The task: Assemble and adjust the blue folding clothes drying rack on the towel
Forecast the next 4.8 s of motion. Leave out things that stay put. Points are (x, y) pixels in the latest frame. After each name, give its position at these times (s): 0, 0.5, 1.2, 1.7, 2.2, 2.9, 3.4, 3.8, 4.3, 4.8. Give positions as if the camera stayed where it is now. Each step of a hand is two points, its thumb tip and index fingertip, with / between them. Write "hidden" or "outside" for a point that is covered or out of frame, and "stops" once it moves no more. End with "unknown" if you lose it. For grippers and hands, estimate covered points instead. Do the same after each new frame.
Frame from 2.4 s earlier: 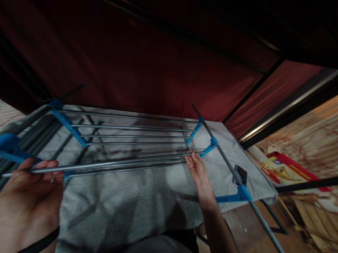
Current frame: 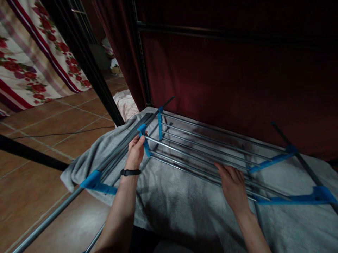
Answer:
left hand: (145, 136)/(143, 134) (148, 136)/(145, 133) (147, 141)/(148, 138) (149, 143)/(148, 138) (149, 147)/(144, 139) (151, 146)/(147, 142) (150, 147)/(144, 141) (151, 154)/(145, 146) (163, 151)/(168, 148) (165, 150)/(164, 151)

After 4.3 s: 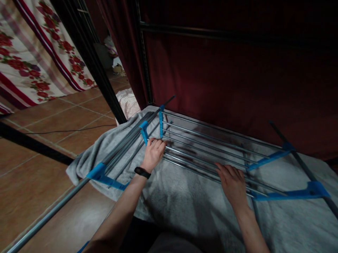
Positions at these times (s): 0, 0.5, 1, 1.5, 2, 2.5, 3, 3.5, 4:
silver metal rod: (206, 162) (206, 163) (205, 163) (196, 158) (193, 157) (202, 162) (203, 164) stops
right hand: (218, 172)/(216, 165) (218, 171)/(215, 165) (218, 172)/(216, 165) (239, 176)/(235, 171) (234, 171)/(236, 176) (235, 173)/(236, 174) (235, 174)/(236, 175) (240, 176)/(240, 177) (240, 176)/(240, 176)

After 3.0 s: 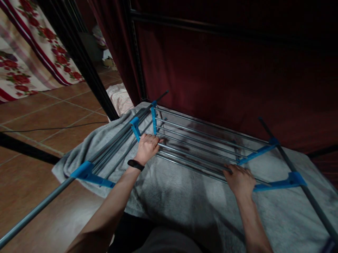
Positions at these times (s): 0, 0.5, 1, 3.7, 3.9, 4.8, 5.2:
silver metal rod: (196, 160) (197, 159) (196, 159) (197, 153) (197, 154) (191, 153) (196, 153)
left hand: (161, 141)/(157, 146) (161, 142)/(157, 145) (160, 141)/(157, 145) (143, 132)/(142, 135) (143, 132)/(142, 135) unknown
right hand: (226, 168)/(228, 169) (230, 170)/(231, 171) (231, 170)/(230, 170) (264, 182)/(270, 177) (265, 181)/(270, 178) (268, 183)/(271, 183) (266, 183)/(270, 182)

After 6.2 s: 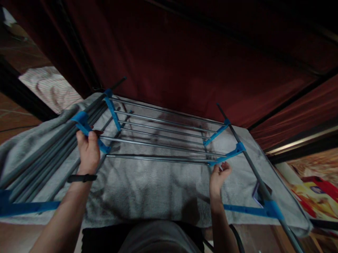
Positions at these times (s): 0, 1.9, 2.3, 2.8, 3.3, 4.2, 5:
right hand: (218, 165)/(223, 161) (188, 161)/(185, 157) (188, 161)/(184, 157) (187, 162)/(183, 157) (187, 159)/(182, 155) (211, 173)/(216, 167) (201, 171)/(203, 168)

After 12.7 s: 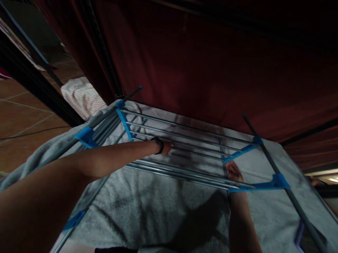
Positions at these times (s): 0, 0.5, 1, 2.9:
left hand: (167, 154)/(169, 153) (200, 162)/(203, 154) (159, 190)/(164, 179) (127, 207)/(130, 194)
right hand: (231, 170)/(231, 165) (236, 170)/(232, 168) (236, 191)/(241, 190) (196, 211)/(191, 200)

